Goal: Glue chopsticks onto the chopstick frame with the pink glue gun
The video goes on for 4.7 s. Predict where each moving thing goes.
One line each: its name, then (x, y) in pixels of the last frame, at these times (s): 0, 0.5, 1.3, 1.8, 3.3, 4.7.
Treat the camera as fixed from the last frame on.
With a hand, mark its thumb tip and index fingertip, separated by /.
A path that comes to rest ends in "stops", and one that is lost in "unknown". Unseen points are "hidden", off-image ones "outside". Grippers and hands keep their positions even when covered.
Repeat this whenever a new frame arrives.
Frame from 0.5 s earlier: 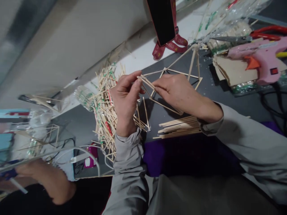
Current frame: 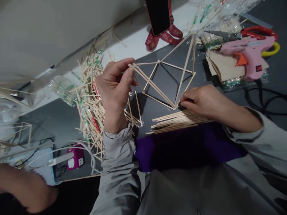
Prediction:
right hand: (183, 102)/(183, 105) (177, 104)/(180, 107) stops

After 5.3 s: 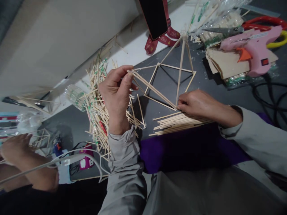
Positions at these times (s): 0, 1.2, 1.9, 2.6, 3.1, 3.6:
chopstick frame: (165, 78) (165, 78) (165, 79) (164, 79) (156, 89) (156, 84)
left hand: (132, 74)/(132, 68) (132, 75)/(131, 68) (132, 75)/(133, 70) (132, 75)/(133, 70) (133, 73)/(136, 70) (133, 72)/(138, 69)
right hand: (180, 106)/(183, 109) (180, 105)/(183, 107) (180, 105)/(183, 109) (181, 105)/(182, 110) (138, 74)/(141, 69) (136, 68)/(140, 69)

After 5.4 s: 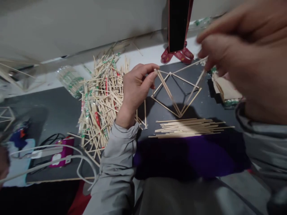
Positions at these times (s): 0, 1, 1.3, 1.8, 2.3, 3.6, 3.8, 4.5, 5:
chopstick frame: (176, 87) (175, 99) (175, 99) (175, 101) (176, 100) (176, 96) (176, 94) (177, 93) (177, 92)

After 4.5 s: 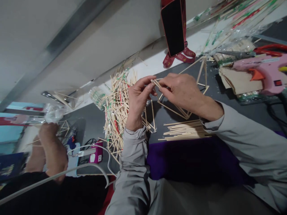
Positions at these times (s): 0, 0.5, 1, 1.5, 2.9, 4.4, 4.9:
chopstick frame: (179, 96) (179, 94) (181, 88) (181, 85) (177, 82) (176, 79) (175, 83)
left hand: (155, 83)/(156, 78) (156, 83)/(156, 77) (159, 97)/(159, 89) (169, 107)/(170, 106) (188, 113)/(188, 115) (185, 104)/(186, 99) (182, 97)/(181, 97)
right hand: (161, 87)/(160, 89) (163, 83)/(163, 82) (205, 106)/(202, 107) (193, 114)/(193, 115) (194, 114)/(195, 114) (199, 102)/(195, 102) (198, 104)/(194, 104)

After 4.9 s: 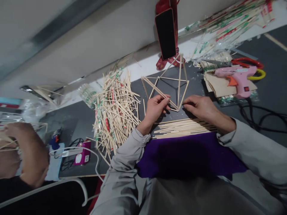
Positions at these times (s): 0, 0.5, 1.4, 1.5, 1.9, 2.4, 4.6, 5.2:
messy pile of chopsticks: (115, 109) (115, 109) (115, 109) (115, 109) (115, 109) (115, 109) (119, 110) (119, 100)
left hand: (171, 98)/(171, 98) (169, 99)/(168, 98) (139, 82)/(137, 75) (137, 83)/(134, 77) (172, 135)/(170, 138) (187, 153)/(182, 150) (135, 148)/(116, 138) (128, 127)/(118, 116)
right hand: (186, 105)/(183, 106) (186, 106)/(183, 107) (186, 108)/(183, 110) (186, 109)/(184, 110) (186, 109)/(186, 110) (171, 134)/(170, 134) unknown

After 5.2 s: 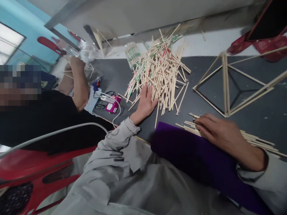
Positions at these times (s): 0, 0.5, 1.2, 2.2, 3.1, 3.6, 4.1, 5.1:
messy pile of chopsticks: (161, 70) (166, 68) (162, 67) (161, 66) (167, 66) stops
single wooden chopstick: hidden hidden hidden hidden (170, 29) (168, 32) (167, 3) (202, 145)
left hand: (158, 101)/(152, 86) (166, 87)/(156, 75) (185, 103)/(185, 98) (149, 89)/(149, 89) (163, 32)/(167, 33) (168, 43)/(169, 41) (169, 18)/(171, 25) (230, 135)/(214, 134)
right hand: (199, 126)/(196, 123) (199, 125)/(196, 124) (199, 126)/(196, 124) (199, 127)/(196, 124) (198, 125)/(195, 124) (199, 124)/(195, 123) (200, 126)/(195, 125) (216, 119)/(214, 118)

